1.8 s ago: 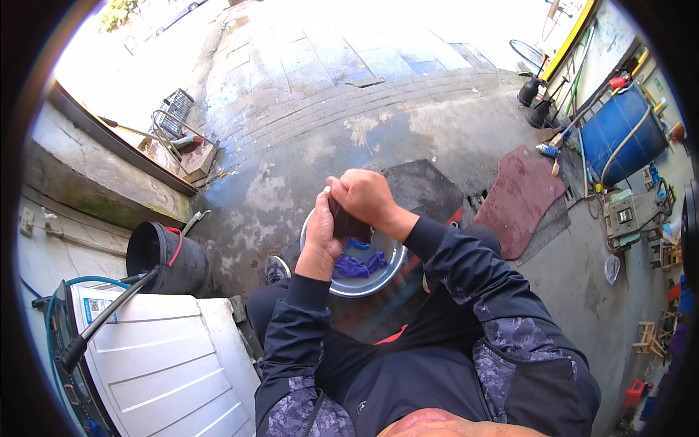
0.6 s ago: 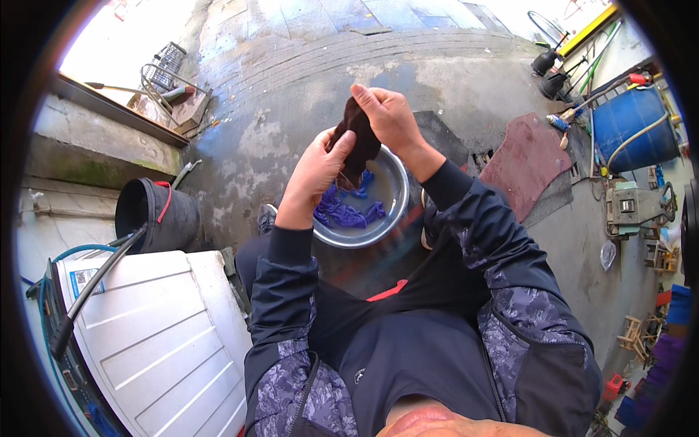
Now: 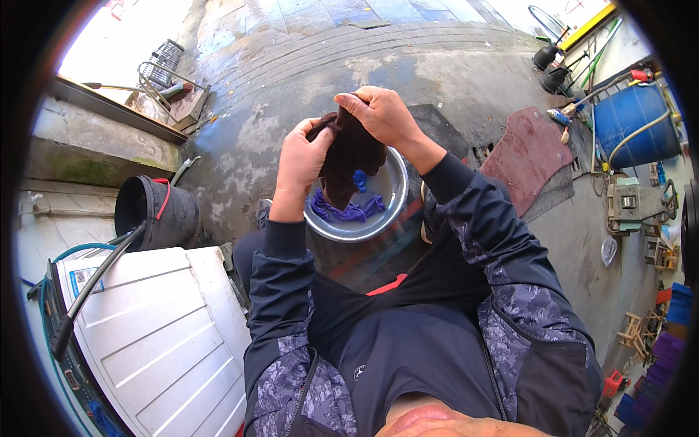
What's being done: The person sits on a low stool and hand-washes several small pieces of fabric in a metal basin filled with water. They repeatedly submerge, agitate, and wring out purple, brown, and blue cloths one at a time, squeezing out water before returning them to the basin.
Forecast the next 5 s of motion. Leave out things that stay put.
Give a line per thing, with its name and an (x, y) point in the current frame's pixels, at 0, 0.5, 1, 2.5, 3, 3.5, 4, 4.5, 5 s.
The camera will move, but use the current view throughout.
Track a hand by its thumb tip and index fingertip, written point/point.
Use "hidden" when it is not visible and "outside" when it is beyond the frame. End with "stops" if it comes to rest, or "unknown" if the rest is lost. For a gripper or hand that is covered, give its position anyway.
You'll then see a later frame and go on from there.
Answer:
brown cloth: (347, 155) (339, 129) (350, 165) (348, 163) (339, 155) (335, 133) (345, 135) (340, 144) (330, 155)
left hand: (333, 128)/(333, 124) (306, 124)/(306, 114) (360, 178)/(356, 167) (368, 168)/(363, 144) (359, 156)/(357, 147) (346, 135)/(347, 126) (339, 133)/(355, 135) (328, 130)/(346, 126) (320, 130)/(343, 126)
right hand: (336, 99)/(352, 109) (346, 88)/(351, 100) (317, 132)/(323, 133) (335, 181)/(321, 171) (338, 192)/(322, 171) (344, 117)/(347, 100) (345, 114)/(331, 106) (333, 144)/(324, 137) (319, 139)/(329, 140)

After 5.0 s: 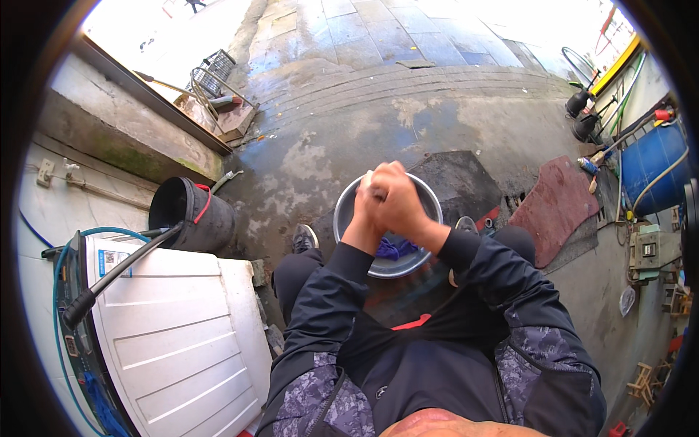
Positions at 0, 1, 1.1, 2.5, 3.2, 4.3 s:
brown cloth: (378, 194) (406, 224) (404, 220) (373, 190) (374, 197) (359, 227)
blue cloth: (398, 218) (398, 218) (398, 218) (398, 218) (401, 224) (392, 200)
left hand: (370, 169)/(391, 168) (376, 168)/(396, 166) (374, 167)/(398, 166) (351, 184)/(368, 183) (365, 196)/(375, 199) (395, 203)/(397, 205)
right hand: (370, 178)/(380, 180) (376, 176)/(383, 180) (378, 171)/(385, 175) (403, 248)/(399, 236) (397, 258)/(399, 247) (396, 176)/(396, 168)

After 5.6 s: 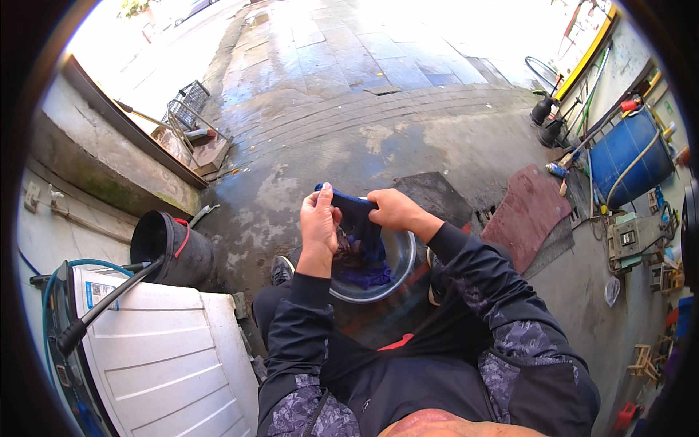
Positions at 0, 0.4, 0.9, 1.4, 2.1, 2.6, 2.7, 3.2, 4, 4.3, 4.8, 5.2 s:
blue cloth: (358, 222) (362, 236) (366, 228) (367, 219) (371, 250) (378, 236) (378, 233) (376, 240) (380, 233) (384, 244) (372, 236) (369, 239)
left hand: (325, 183)/(323, 192) (366, 205)/(358, 202) (352, 206)/(356, 192) (354, 193)/(350, 188) (335, 186)/(351, 199) (335, 186)/(355, 196) (336, 186)/(356, 194) (329, 185)/(346, 192) (331, 187)/(353, 189) (328, 187)/(347, 195) (337, 192)/(359, 194) (335, 189)/(355, 195)
right hand: (373, 214)/(371, 210) (363, 213)/(359, 203) (355, 216)/(361, 210) (353, 188)/(362, 195) (338, 206)/(353, 213) (346, 194)/(358, 205) (348, 189)/(360, 202) (339, 196)/(355, 205) (342, 190)/(349, 188) (341, 194)/(344, 193) (353, 184)/(355, 184) (338, 199)/(347, 191)

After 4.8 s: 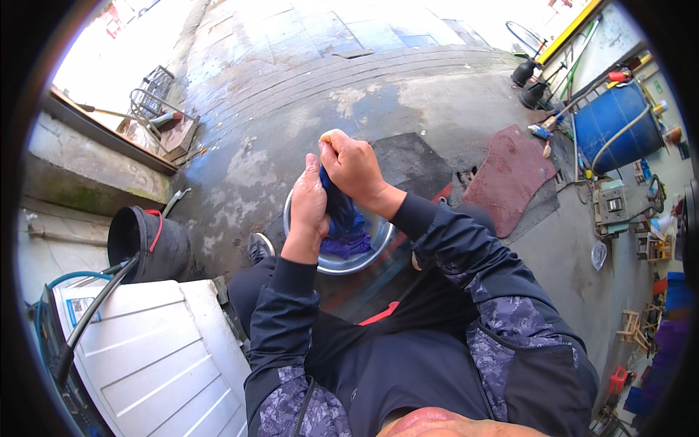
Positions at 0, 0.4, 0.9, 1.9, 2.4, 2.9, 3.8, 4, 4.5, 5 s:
blue cloth: (341, 208) (339, 210) (337, 205) (336, 200) (340, 224) (336, 210) (344, 223) (341, 220) (332, 226) (338, 201)
right hand: (319, 150)/(322, 150) (303, 168)/(314, 158) (315, 159)/(321, 155) (315, 155)/(321, 155) (305, 177)/(310, 175) (305, 176)/(312, 162) (306, 177)/(314, 173) (307, 171)/(312, 169) (306, 172)/(311, 170) (306, 170)/(318, 161)

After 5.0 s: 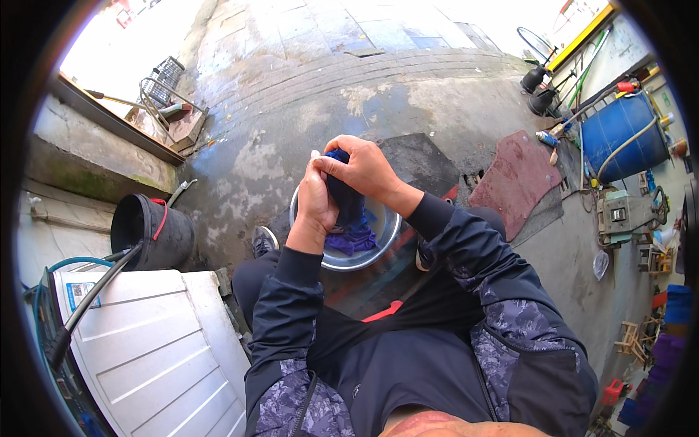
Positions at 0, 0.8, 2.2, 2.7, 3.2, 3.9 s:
blue cloth: (346, 197) (348, 189) (348, 209) (334, 182) (343, 194) (346, 189)
right hand: (317, 164)/(329, 156) (332, 144)/(338, 142) (322, 163)/(328, 162) (319, 168)/(325, 166) (325, 157)/(326, 149) (334, 162)/(325, 154)

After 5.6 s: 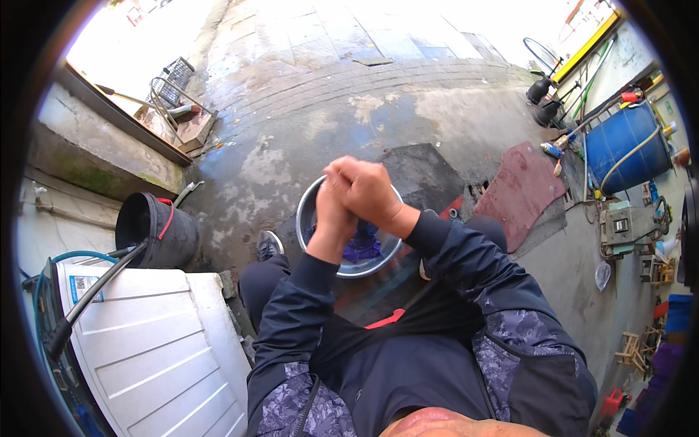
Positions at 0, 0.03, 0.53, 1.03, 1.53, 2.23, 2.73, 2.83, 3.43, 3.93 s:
blue cloth: (365, 228) (364, 221) (363, 208) (364, 206) (367, 205) (346, 191) (333, 193) (348, 200) (329, 186) (344, 207)
left hand: (331, 168)/(354, 165) (336, 167)/(357, 166) (336, 167)/(358, 166) (340, 171)/(358, 171) (355, 162)/(372, 168) (318, 152)/(328, 156) (323, 165)/(349, 173) (323, 167)/(343, 171) (320, 162)/(344, 165) (328, 166)/(347, 168)
right hand: (327, 175)/(331, 173) (333, 163)/(338, 165) (341, 153)/(346, 156) (340, 152)/(346, 157) (362, 130)/(365, 140) (346, 179)/(351, 173) (314, 207)/(337, 195) (320, 180)/(346, 179) (320, 185)/(343, 190) (326, 176)/(347, 184)

